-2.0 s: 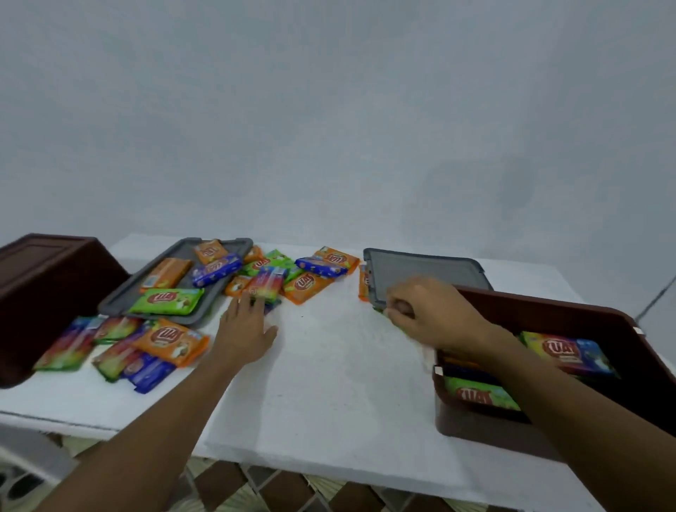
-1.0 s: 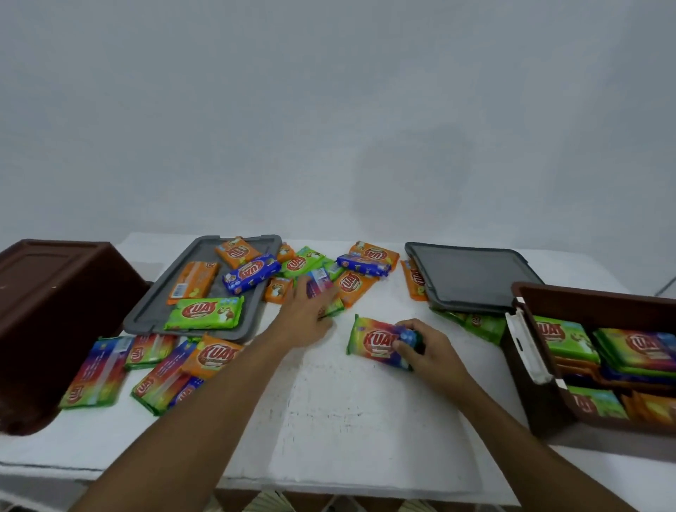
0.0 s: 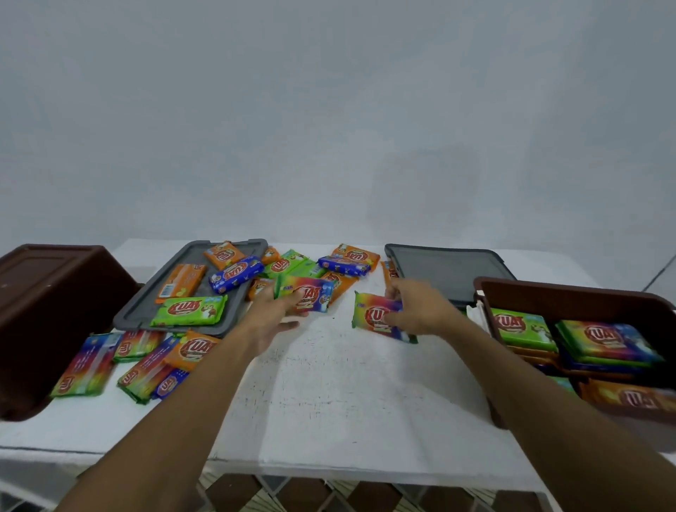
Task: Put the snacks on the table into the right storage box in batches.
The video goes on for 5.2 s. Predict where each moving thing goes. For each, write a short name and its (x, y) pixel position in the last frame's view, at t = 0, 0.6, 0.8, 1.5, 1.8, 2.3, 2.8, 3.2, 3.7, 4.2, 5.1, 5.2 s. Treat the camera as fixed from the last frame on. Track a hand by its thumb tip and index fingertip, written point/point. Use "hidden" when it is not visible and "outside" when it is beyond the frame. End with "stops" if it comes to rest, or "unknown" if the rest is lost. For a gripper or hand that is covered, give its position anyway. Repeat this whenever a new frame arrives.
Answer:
rainbow snack packet: (305, 292) (482, 289) (565, 337) (545, 386) stops
rainbow snack packet: (383, 317) (602, 329) (644, 378) (630, 398) stops
orange snack packet: (337, 284) (337, 284) (337, 284) (337, 284) (337, 284) (337, 284) (337, 284) (313, 305) (305, 309) (310, 301) (562, 319) (552, 325)
blue snack packet: (344, 265) (344, 265) (344, 265) (344, 265) (344, 265) (344, 265) (344, 265) (339, 270) (345, 303) (353, 282) (634, 354) (623, 342)
left hand: (305, 289)/(298, 285) (484, 277)/(481, 263) (574, 323)/(577, 307) (549, 359)/(548, 349) (524, 348)/(531, 325) (469, 296)/(466, 282) (338, 319)/(327, 291) (305, 321)/(297, 297) (311, 323)/(293, 297) (318, 309)/(302, 287) (596, 327)/(567, 296) (586, 351)/(562, 292)
right hand: (380, 318)/(384, 299) (609, 317)/(596, 318) (647, 366)/(628, 361) (630, 357)/(603, 346) (605, 357)/(572, 324) (557, 330)/(544, 318) (424, 300)/(417, 297) (359, 293)/(351, 268) (341, 315)/(353, 297) (345, 304)/(362, 266) (635, 377)/(611, 333) (623, 365)/(604, 321)

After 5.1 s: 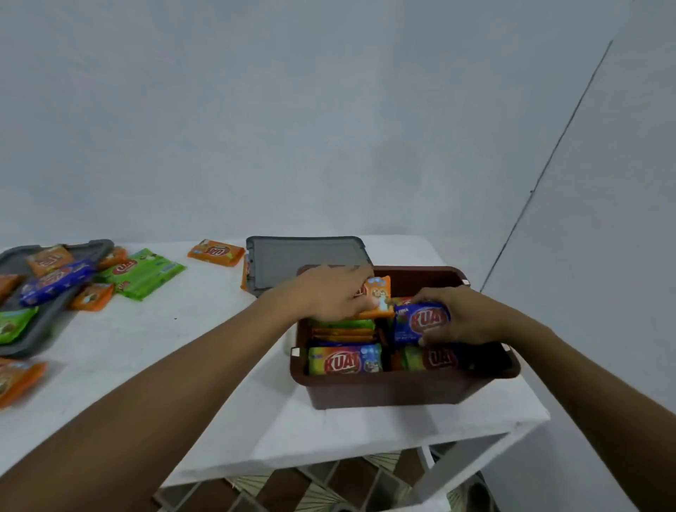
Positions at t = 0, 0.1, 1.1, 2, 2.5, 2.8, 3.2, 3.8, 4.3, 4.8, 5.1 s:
orange snack packet: (369, 297) (367, 302) (341, 305) stops
blue snack packet: (421, 321) (418, 312) (418, 301) stops
orange snack packet: (217, 252) (217, 252) (217, 252) (217, 267) (205, 281) (219, 263) (302, 266) (353, 351) (351, 355) (343, 364) (343, 364)
orange snack packet: (245, 274) (245, 274) (245, 274) (253, 269) (241, 250) (273, 239) (401, 295) (428, 349) (436, 355) stops
left hand: (381, 301)/(372, 275) (382, 323)/(374, 271) (253, 279)/(239, 276) (208, 286)/(217, 267) (203, 292)/(195, 267) (216, 275)/(214, 253) (316, 271)/(308, 243) (372, 343)/(351, 338) (362, 335)/(353, 340) (342, 318)/(333, 281) (326, 245)/(313, 243)
right hand: (416, 342)/(408, 305) (413, 332)/(407, 294) (381, 292)/(376, 285) (258, 277)/(247, 251) (239, 249)/(241, 232) (270, 235)/(277, 223) (407, 293)/(398, 281) (426, 337)/(413, 331) (431, 321)/(413, 313) (411, 299)/(401, 287) (390, 247)/(385, 245)

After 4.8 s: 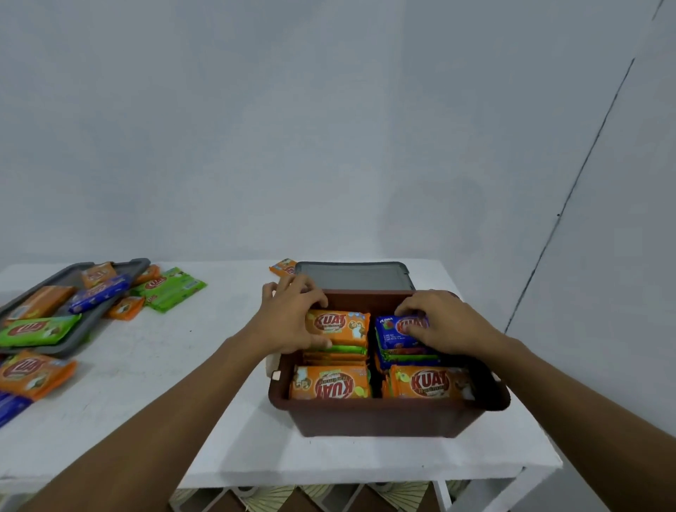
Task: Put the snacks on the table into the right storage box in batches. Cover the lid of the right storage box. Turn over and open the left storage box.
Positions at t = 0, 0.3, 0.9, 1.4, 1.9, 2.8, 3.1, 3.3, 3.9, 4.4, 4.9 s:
gray box lid: (353, 279) (353, 279) (357, 277) (376, 276) (378, 333) (377, 336) (393, 333) (394, 332) (423, 338) stops
green snack packet: (157, 283) (157, 283) (157, 283) (157, 283) (157, 283) (157, 283) (157, 283) (157, 283) (157, 283) (157, 283) (155, 297)
green snack packet with barcode: (175, 291) (175, 291) (175, 291) (175, 291) (175, 291) (175, 291) (175, 291) (175, 291) (175, 291) (177, 288) (177, 317)
rainbow snack packet: (280, 307) (280, 307) (280, 307) (280, 307) (280, 307) (280, 307) (280, 307) (280, 307) (280, 307) (252, 304) (178, 336)
green snack packet: (293, 322) (293, 322) (293, 322) (293, 322) (293, 322) (293, 322) (293, 322) (293, 322) (293, 322) (275, 312) (204, 347)
left hand: (332, 339)/(327, 303) (324, 267)/(315, 265) (293, 273)/(298, 269) (282, 238)/(292, 251) (298, 327)/(273, 301) (286, 327)/(295, 313) (301, 317)/(299, 301) (305, 316)/(310, 310) (195, 336)/(200, 323) (171, 313)/(175, 286) (171, 334)/(177, 311)
right hand: (402, 323)/(394, 311) (388, 270)/(384, 269) (399, 257)/(410, 253) (449, 250)/(447, 256) (444, 327)/(479, 293) (455, 335)/(460, 310) (380, 347)/(382, 313) (381, 346)/(383, 314) (189, 314)/(206, 291) (226, 319)/(260, 301) (251, 289)/(277, 273)

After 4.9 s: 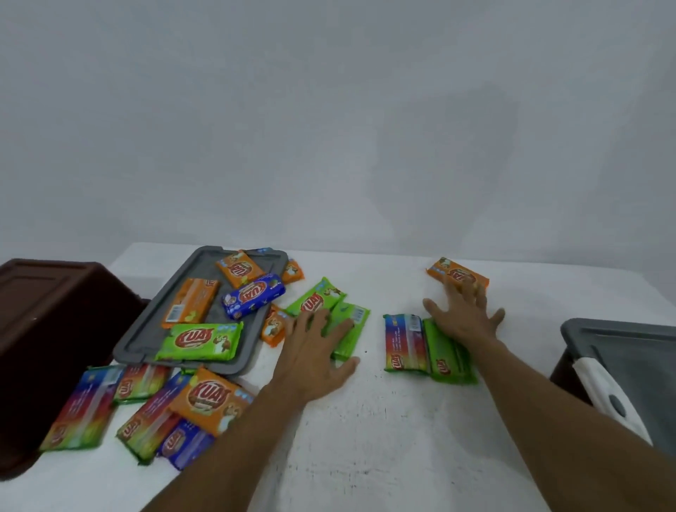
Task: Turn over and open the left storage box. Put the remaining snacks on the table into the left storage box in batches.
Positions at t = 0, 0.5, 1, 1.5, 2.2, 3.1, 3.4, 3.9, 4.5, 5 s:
brown storage box: (53, 348) (53, 348) (53, 348) (53, 348) outside outside outside (50, 371) (28, 372) (28, 372)
gray box lid: (204, 309) (204, 309) (204, 309) (241, 307) (267, 303) stops
orange snack packet: (457, 276) (394, 293) (375, 299) stops
orange snack packet: (213, 401) (213, 401) (213, 401) (205, 421) (146, 467) (146, 467) (146, 467) (225, 461) (301, 455) (339, 451)
blue snack packet: (187, 442) (187, 442) (187, 442) (187, 442) (187, 442) (187, 442) (187, 442) (187, 442) (236, 473) (256, 423)
rainbow snack packet: (154, 419) (154, 419) (185, 411) (251, 408) stops
rainbow snack packet: (83, 408) (83, 408) (93, 397) (151, 421) stops
left hand: (356, 358)/(348, 324) (227, 350)/(219, 316) (192, 389)/(191, 338) (150, 356)/(168, 311) outside outside outside outside (220, 472)/(236, 418) (233, 404)/(238, 417)
right hand: (427, 299)/(449, 279) (376, 326)/(385, 301) (295, 351)/(308, 319) (251, 378)/(248, 350) (20, 303)/(83, 281) (70, 335)/(102, 324) (104, 342)/(137, 322) (153, 359)/(156, 372) (301, 490)/(330, 430) (326, 484)/(367, 414)

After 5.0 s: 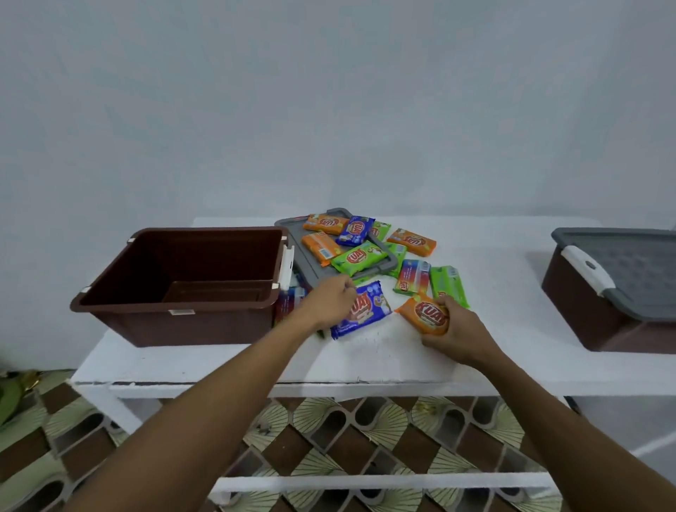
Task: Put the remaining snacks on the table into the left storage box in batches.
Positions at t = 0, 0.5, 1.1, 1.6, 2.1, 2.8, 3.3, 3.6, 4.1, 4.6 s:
green snack packet: (449, 286) (449, 286) (449, 286) (449, 286) (443, 279) (444, 263) (354, 232) (249, 236) (248, 307) (243, 311)
orange snack packet: (425, 315) (299, 236) (237, 286) (242, 282) (244, 285) stops
blue snack packet: (360, 309) (202, 245) (199, 284) (183, 284) (192, 284) stops
green snack packet: (358, 258) (358, 258) (358, 258) (358, 258) (355, 253) (373, 246) (270, 220) (180, 264) (178, 307) (176, 310)
left hand: (353, 288)/(354, 299) (210, 265)/(213, 233) (190, 290)/(202, 266) (210, 269)/(207, 260) (354, 238)/(353, 226) (373, 262)/(366, 235) (282, 204)/(281, 216) (202, 254)/(203, 255) (183, 302)/(199, 299) (194, 291)/(206, 282)
right hand: (416, 339)/(433, 300) (294, 261)/(302, 218) (241, 276)/(240, 266) (245, 258)/(248, 260) (416, 290)/(439, 270) (455, 253)/(437, 257) (344, 225)/(353, 203) (250, 230)/(255, 216) (241, 300)/(240, 295) (239, 283)/(241, 283)

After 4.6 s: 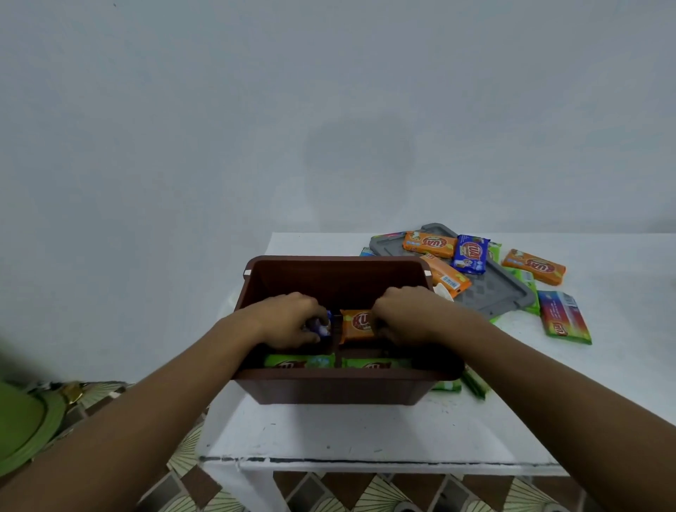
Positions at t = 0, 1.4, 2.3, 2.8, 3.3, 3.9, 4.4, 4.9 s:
rainbow snack packet: (565, 316) (560, 314) (500, 272) (373, 314) (364, 323) (376, 321) stops
orange snack packet: (446, 274) (508, 287) (358, 277) (307, 320) stops
rainbow snack packet: (476, 383) (476, 383) (476, 383) (476, 383) (476, 383) (476, 383) (551, 365) (572, 354)
left hand: (319, 337)/(325, 323) (520, 307)/(513, 261) (374, 301)/(363, 255) (302, 342)/(311, 300) (300, 336)/(316, 294) (365, 288)/(371, 279) (526, 322)/(518, 314) (522, 380)/(515, 362)
right hand: (377, 329)/(374, 327) (544, 330)/(549, 295) (492, 263)/(487, 245) (375, 300)/(364, 291) (373, 328)/(355, 304) (468, 319)/(462, 307) (576, 390)/(555, 354) (591, 378)/(584, 345)

